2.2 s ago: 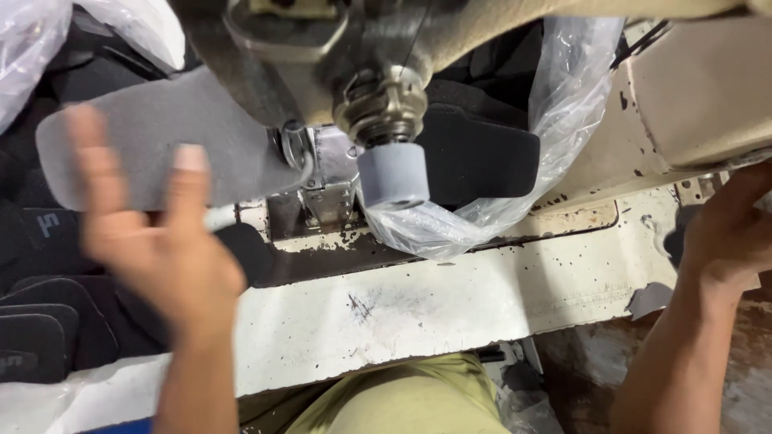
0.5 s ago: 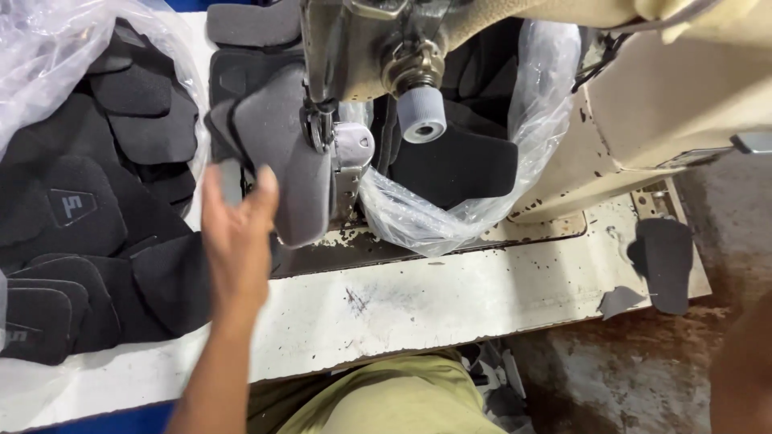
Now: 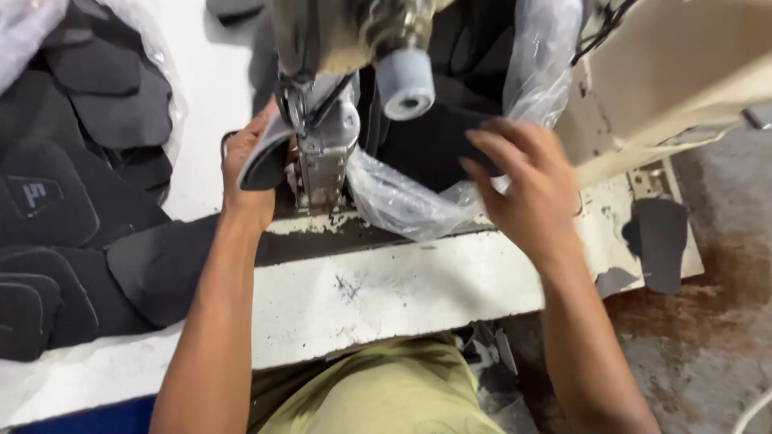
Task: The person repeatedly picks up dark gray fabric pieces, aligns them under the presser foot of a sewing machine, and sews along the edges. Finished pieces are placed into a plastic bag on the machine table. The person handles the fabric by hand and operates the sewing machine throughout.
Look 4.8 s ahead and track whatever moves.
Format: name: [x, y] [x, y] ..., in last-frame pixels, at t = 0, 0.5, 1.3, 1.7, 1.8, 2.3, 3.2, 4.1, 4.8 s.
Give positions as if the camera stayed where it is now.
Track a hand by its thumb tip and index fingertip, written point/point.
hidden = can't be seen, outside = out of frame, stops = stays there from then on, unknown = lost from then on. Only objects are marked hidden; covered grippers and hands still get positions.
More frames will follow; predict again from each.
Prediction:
light gray fabric piece: [270, 145] [241, 144] [241, 144] [241, 144] [241, 144] [241, 144] [241, 144] hidden hidden
dark gray foam fabric piece: [440, 147] [442, 137] [315, 252] [298, 256] [296, 256] [305, 298] [271, 167] [245, 92] [189, 147]
black fabric piece with logo: [169, 268] [178, 263] [265, 240] [249, 244] [249, 244] [284, 241] hidden hidden hidden
left hand: [276, 119]/[289, 105] [205, 302]/[152, 247] [277, 282]/[276, 263] [284, 286]/[283, 265] [294, 297]/[282, 260] [305, 334]/[289, 285] [300, 227]/[263, 132] [223, 164]/[248, 98] [276, 202]/[216, 121]
right hand: [507, 154]/[511, 133] [496, 154]/[486, 137] [339, 283]/[334, 249] [314, 287]/[299, 255] [312, 288]/[297, 255] [310, 261]/[323, 248] [320, 127]/[337, 127] [671, 201]/[675, 189] [691, 182]/[670, 184]

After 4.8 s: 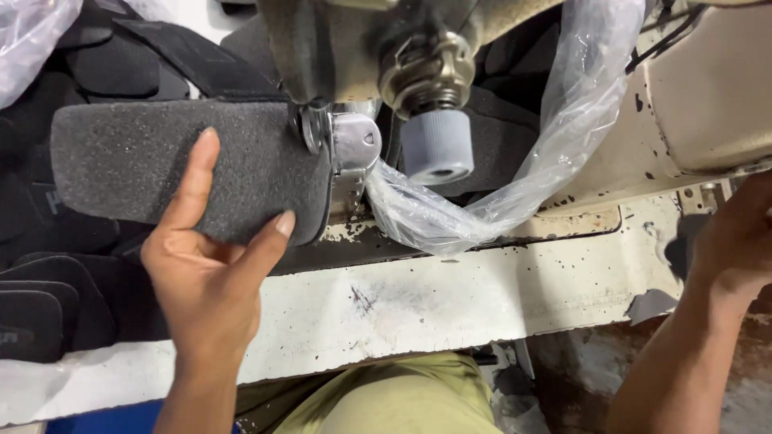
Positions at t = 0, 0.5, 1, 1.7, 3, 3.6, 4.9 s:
dark gray foam fabric piece: [193, 169] [196, 121] [281, 204] [295, 182] [255, 144] stops
dark gray foam fabric piece: [489, 151] [489, 151] [489, 151] [489, 151] [499, 199] [483, 282] [333, 285]
black fabric piece with logo: hidden hidden hidden hidden [36, 152] [304, 310] hidden
left hand: [290, 222]/[223, 135] [187, 160]/[72, 103] [281, 268]/[258, 213] [309, 236]/[261, 174] [137, 140]/[99, 150] [231, 309]/[260, 301] [322, 337]/[298, 293]
right hand: [768, 187]/[740, 188] [749, 201]/[732, 203] outside/[742, 171] outside/[765, 212] [537, 237]/[548, 205] [517, 273]/[520, 259] [331, 326]/[317, 257]

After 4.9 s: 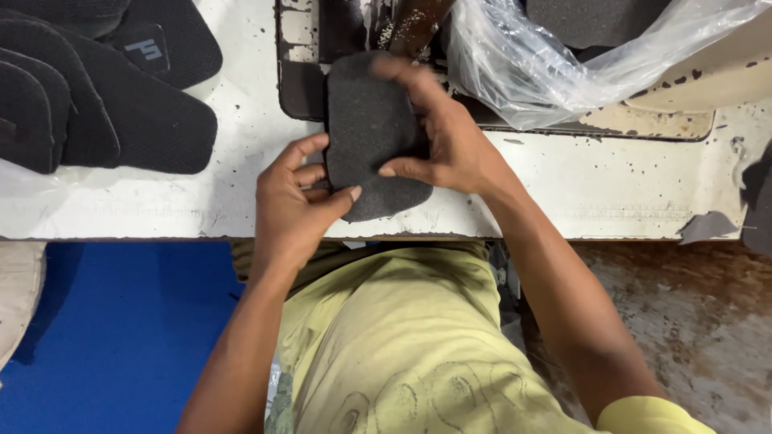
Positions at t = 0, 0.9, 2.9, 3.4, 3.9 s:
dark gray foam fabric piece: [376, 139] [406, 70] outside outside outside
left hand: [358, 192]/[335, 139] [396, 175]/[415, 79] outside outside [349, 64]/outside
right hand: [380, 172]/[376, 80] [495, 54]/[496, 39] unknown

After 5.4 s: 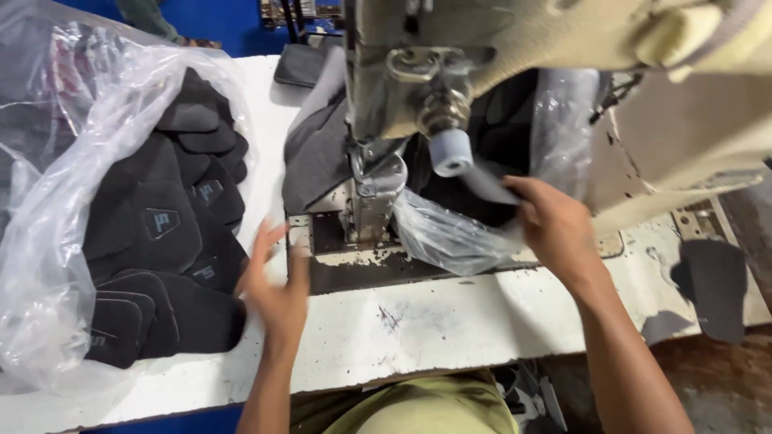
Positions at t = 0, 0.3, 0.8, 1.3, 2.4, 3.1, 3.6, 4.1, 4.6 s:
dark gray foam fabric piece: [489, 184] [524, 250] [480, 311] [323, 369] [381, 330] [302, 288] [290, 296] [304, 338] [296, 260]
black fabric piece with logo: [115, 332] [115, 332] [85, 344] [108, 330] [310, 310] [266, 282] [256, 285] [316, 283] hidden
left hand: [302, 245]/[269, 217] [257, 316]/[184, 298] [179, 333]/[87, 327] [174, 344]/[159, 321] [307, 340]/[309, 309] [259, 295]/[289, 294] [309, 330]/[272, 280] [318, 375]/[331, 326] [327, 304]/[317, 249]
right hand: [525, 207]/[509, 181] [537, 233]/[528, 220] [522, 293]/[521, 287] [350, 334]/[338, 329] [403, 314]/[399, 302] [321, 315]/[307, 273] [306, 315]/[299, 257] [313, 303]/[322, 278] [351, 237]/[351, 228]

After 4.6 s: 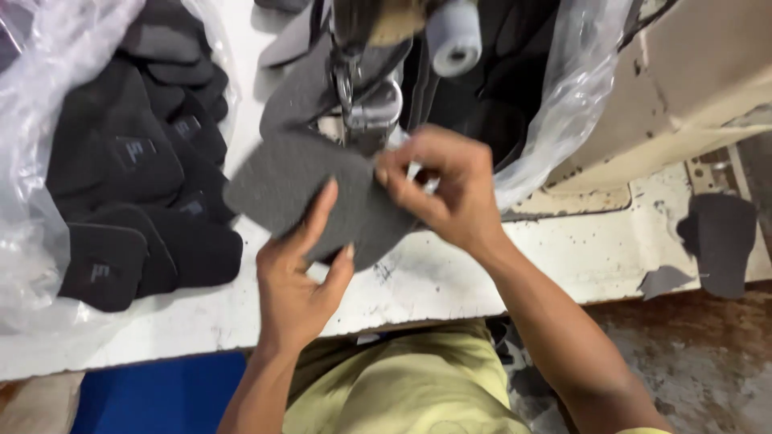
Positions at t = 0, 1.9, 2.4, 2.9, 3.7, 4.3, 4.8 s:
dark gray foam fabric piece: [323, 199] [272, 105] [299, 90] [337, 193] [357, 150] [356, 82] [356, 82]
bunch of stitched black fabric pieces: hidden hidden hidden hidden [331, 13] outside outside
left hand: [350, 252]/[343, 190] [335, 180]/[307, 86] [370, 139]/[306, 59] [316, 232]/[273, 173] [367, 189]/[346, 140] [337, 9]/outside outside

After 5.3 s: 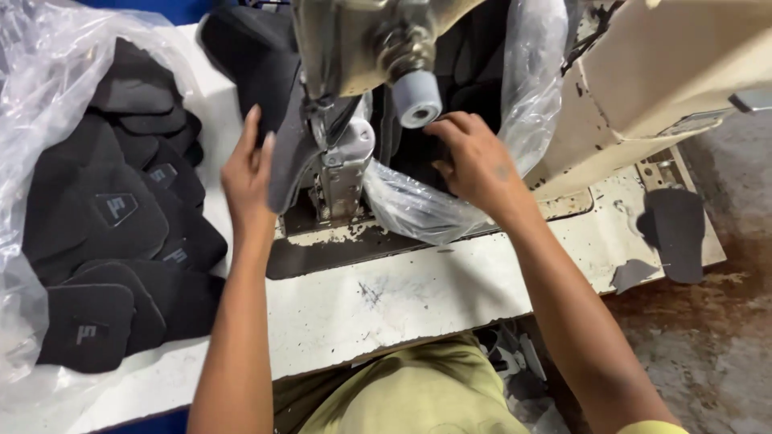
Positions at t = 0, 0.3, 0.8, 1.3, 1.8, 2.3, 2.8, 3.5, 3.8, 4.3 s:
dark gray foam fabric piece: hidden hidden hidden [510, 147] [512, 125] [485, 104] [488, 125] [529, 240] [543, 260] [556, 257]
clear plastic bag of foam pieces: [458, 169] [458, 169] [472, 159] [512, 169] [529, 161] [489, 144] [465, 155] [480, 159] [503, 139] [517, 154]
bunch of stitched black fabric pieces: [251, 66] [251, 94] stops
left hand: [272, 139]/[247, 107] [418, 261]/[412, 228] [423, 248]/[428, 232] [488, 138]/[454, 74] [511, 190]/[460, 126] [489, 169]/[449, 109] [461, 182]/[437, 112] [463, 186]/[452, 125] [474, 171]/[446, 111] [501, 180]/[470, 118]
right hand: [438, 164]/[431, 130] [438, 113]/[425, 77] [417, 74]/[405, 50] [525, 193]/[517, 176] [531, 187]/[536, 152] [515, 105]/[505, 66] [502, 94]/[498, 71] [534, 255]/[544, 242] [559, 271]/[557, 267] [582, 274]/[572, 270]

